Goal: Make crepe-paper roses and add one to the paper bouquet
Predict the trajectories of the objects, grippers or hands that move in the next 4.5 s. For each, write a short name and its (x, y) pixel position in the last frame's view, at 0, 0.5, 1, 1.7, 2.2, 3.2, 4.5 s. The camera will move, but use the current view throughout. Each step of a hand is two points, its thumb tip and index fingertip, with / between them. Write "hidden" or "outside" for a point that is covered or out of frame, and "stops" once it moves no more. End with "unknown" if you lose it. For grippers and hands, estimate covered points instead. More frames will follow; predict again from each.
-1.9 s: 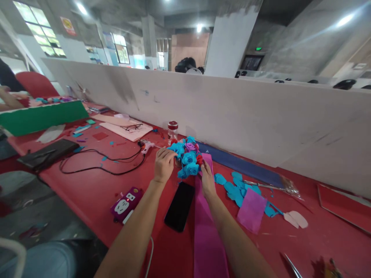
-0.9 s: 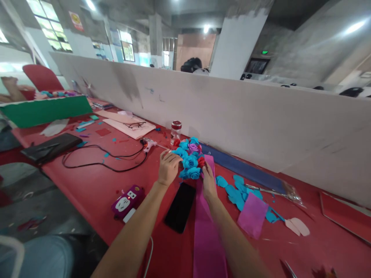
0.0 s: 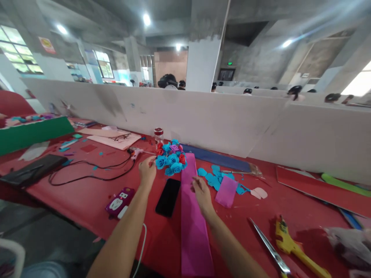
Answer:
left hand: (154, 161)/(158, 157) (165, 147)/(166, 145) (167, 151)/(169, 151) (175, 177)/(179, 176) (183, 195)/(187, 191) (165, 169)/(167, 166) (226, 200)/(224, 199)
right hand: (194, 180)/(192, 177) (201, 196)/(197, 194) (200, 196)/(196, 194) (204, 196)/(200, 194) (199, 221)/(194, 208) (192, 232)/(190, 217) outside/(290, 277)

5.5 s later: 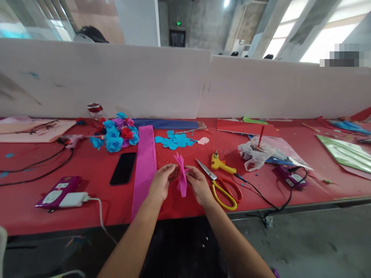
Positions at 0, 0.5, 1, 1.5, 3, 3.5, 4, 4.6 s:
small magenta crepe paper piece: (181, 175) (179, 176) (176, 185) (156, 184) (94, 167) stops
dark blue crepe paper in plastic sleeve: (167, 124) (167, 124) (167, 124) (167, 124) (167, 124) (163, 124) (168, 121) (172, 115)
left hand: (176, 166)/(176, 166) (174, 170)/(172, 168) (169, 179)/(165, 160) (153, 178)/(158, 172) (169, 143)/(171, 143) (163, 144)/(165, 143) stops
right hand: (185, 174)/(184, 167) (186, 175)/(185, 170) (179, 178)/(180, 169) (179, 186)/(178, 178) unknown

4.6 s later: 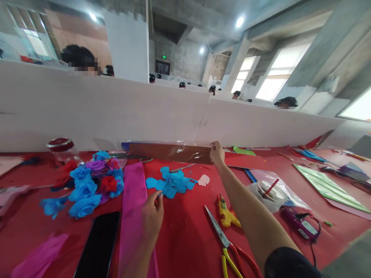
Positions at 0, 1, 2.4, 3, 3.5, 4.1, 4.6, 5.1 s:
dark blue crepe paper in plastic sleeve: (169, 152) (152, 179) (159, 184) (165, 188) (169, 185) (169, 170) (167, 158) (162, 160)
left hand: (160, 195)/(161, 192) (168, 197)/(165, 189) (172, 206)/(171, 189) (173, 199)/(175, 194) (173, 188)/(176, 188) (179, 169)/(180, 168) (180, 155)/(182, 156) (181, 175)/(177, 166)
right hand: (213, 146)/(209, 145) (192, 217)/(179, 201) (195, 218)/(201, 198) (200, 213)/(203, 216) (200, 202)/(203, 192) (201, 175)/(204, 170) (201, 153)/(199, 155) (186, 165)/(187, 159)

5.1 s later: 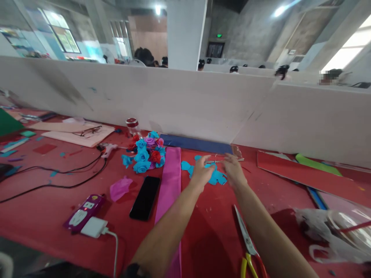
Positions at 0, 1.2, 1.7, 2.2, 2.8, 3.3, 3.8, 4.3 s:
long magenta crepe paper strip: (169, 192) (186, 234) (194, 203) (202, 184) (197, 178) stops
left hand: (214, 166)/(212, 157) (177, 193)/(179, 192) (201, 168)/(196, 156) (207, 216)/(204, 200) (200, 216)/(198, 197) (195, 210)/(197, 196) (201, 221)/(201, 199) (199, 220)/(198, 198)
right hand: (222, 159)/(223, 153) outside outside/(212, 252) (212, 230)/(212, 216) (213, 223)/(212, 215) (209, 227)/(213, 215) (207, 228)/(208, 218) (229, 253)/(222, 243)

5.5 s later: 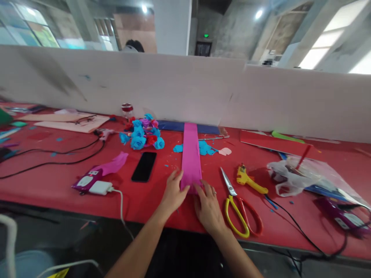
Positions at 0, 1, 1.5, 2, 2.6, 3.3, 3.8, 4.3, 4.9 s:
long magenta crepe paper strip: (191, 157) (192, 156) (185, 150) (171, 140) (188, 152) stops
pale pink petal template: (223, 152) (223, 152) (222, 151) (222, 150) (213, 143) (184, 174) stops
left hand: (189, 184)/(186, 171) (189, 170)/(182, 156) (177, 155)/(177, 147) (161, 150)/(167, 144) (184, 164)/(183, 154) (184, 164)/(186, 157) (186, 170)/(188, 155) (185, 169)/(187, 154) (182, 160)/(188, 160)

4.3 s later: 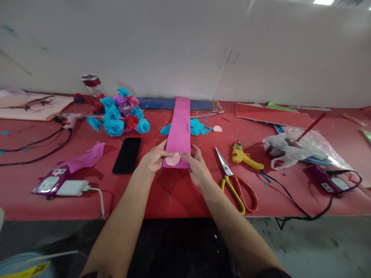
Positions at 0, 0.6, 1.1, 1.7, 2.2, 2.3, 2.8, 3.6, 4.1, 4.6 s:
scissors with yellow and red handles: (228, 174) (228, 174) (228, 174) (229, 175) (224, 194) (214, 194) (198, 195) (196, 195) (194, 193) (199, 194)
left hand: (176, 155)/(177, 136) (171, 145)/(178, 144) (177, 162)/(176, 153) (169, 158)/(170, 154) (171, 160)/(169, 157) (167, 158)/(169, 157) (167, 156)/(170, 156) (171, 163)/(172, 159) (164, 157)/(169, 158) (173, 163)/(170, 157)
right hand: (181, 153)/(188, 144) (178, 157)/(187, 146) (192, 162)/(196, 150) (237, 193)/(236, 177) (223, 217)/(219, 210) (214, 220)/(217, 220) (197, 217)/(201, 217) (196, 203)/(191, 200) (194, 205)/(188, 199) (201, 206)/(195, 200)

